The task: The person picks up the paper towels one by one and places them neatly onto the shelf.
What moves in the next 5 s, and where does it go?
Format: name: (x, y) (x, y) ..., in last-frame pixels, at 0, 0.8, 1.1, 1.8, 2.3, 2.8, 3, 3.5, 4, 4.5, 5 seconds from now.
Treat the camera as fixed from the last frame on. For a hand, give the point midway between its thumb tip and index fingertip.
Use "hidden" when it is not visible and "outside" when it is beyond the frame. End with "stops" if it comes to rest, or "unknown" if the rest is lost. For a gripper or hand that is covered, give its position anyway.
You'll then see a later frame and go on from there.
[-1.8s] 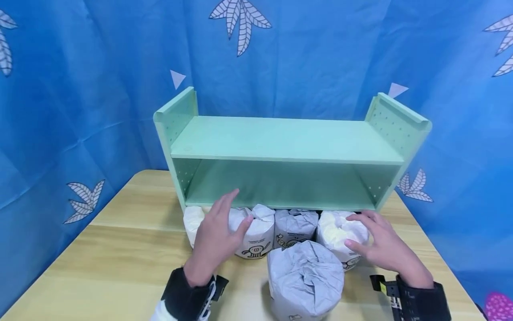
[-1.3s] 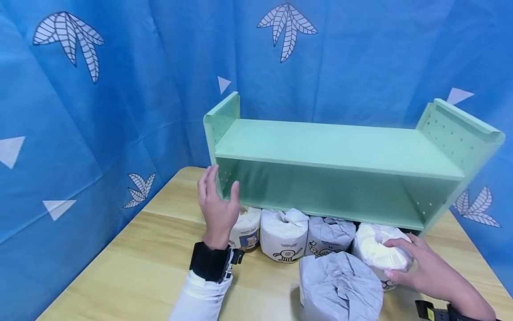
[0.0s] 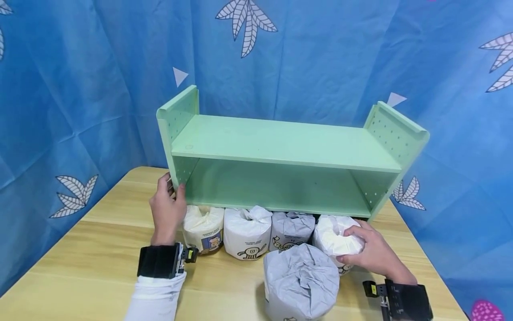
white wrapped paper roll: (337, 243) (342, 248) (345, 247) (350, 245) (352, 242) (354, 239) (355, 237) (357, 235) (358, 234) (361, 231) (355, 225)
right hand: (336, 251) (343, 257) (346, 255) (351, 252) (353, 248) (352, 244) (353, 242) (354, 240) (357, 239) (362, 237) (356, 232)

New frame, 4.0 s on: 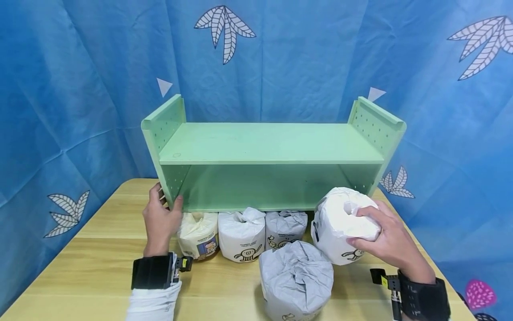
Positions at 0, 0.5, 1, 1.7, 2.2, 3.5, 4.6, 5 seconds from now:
white wrapped paper roll: (345, 225) (347, 221) (341, 216) (336, 202) (334, 198) (324, 191) (316, 185) (315, 184)
right hand: (347, 231) (351, 228) (346, 224) (336, 208) (332, 201) (320, 184) (316, 174) (315, 171)

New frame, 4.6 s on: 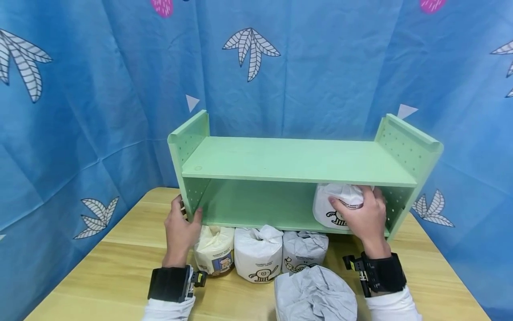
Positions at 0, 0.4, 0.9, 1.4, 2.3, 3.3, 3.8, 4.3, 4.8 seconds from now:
gray crumpled wrapped paper roll: (315, 305) (315, 305) (315, 305) (315, 305) (315, 305) (315, 305) (314, 309) (311, 312) (302, 308)
right hand: (339, 191) (338, 189) (338, 189) (346, 191) (351, 214) (326, 290) (329, 306) (326, 315) (311, 300)

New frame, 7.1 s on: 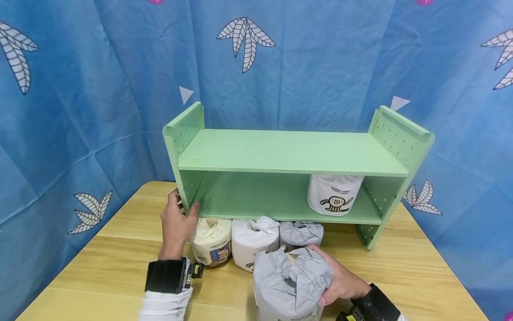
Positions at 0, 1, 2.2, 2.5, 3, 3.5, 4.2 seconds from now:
gray crumpled wrapped paper roll: (291, 288) (292, 284) (290, 279) (289, 272) (293, 257) (286, 248) (291, 234)
right hand: (301, 275) (304, 270) (303, 263) (302, 255) (305, 245) (300, 234) (305, 224)

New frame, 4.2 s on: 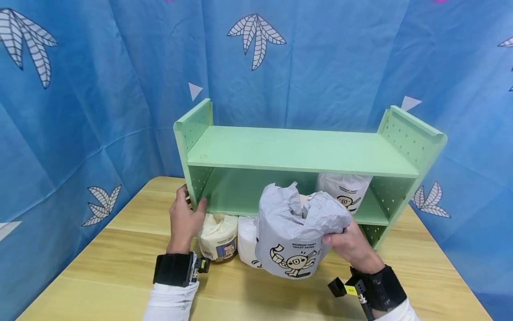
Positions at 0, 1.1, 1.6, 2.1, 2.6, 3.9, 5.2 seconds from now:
gray crumpled wrapped paper roll: (299, 232) (291, 219) (287, 216) (285, 216) (284, 215) (294, 200) (294, 193)
right hand: (313, 222) (311, 199) (313, 193) (300, 203) (279, 219) (290, 210) (288, 193)

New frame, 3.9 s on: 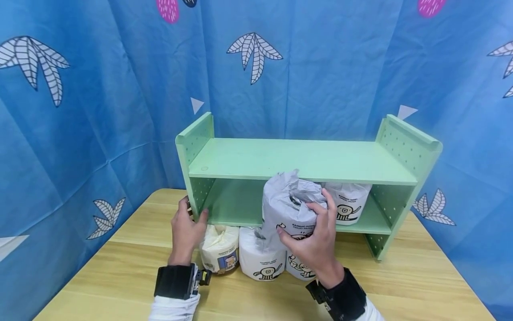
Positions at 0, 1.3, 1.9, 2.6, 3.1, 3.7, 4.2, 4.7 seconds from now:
gray crumpled wrapped paper roll: (293, 209) (294, 202) (293, 200) (294, 199) stops
right hand: (290, 218) (287, 202) (290, 201) (292, 208) (310, 198) (349, 194) (319, 205) (277, 217)

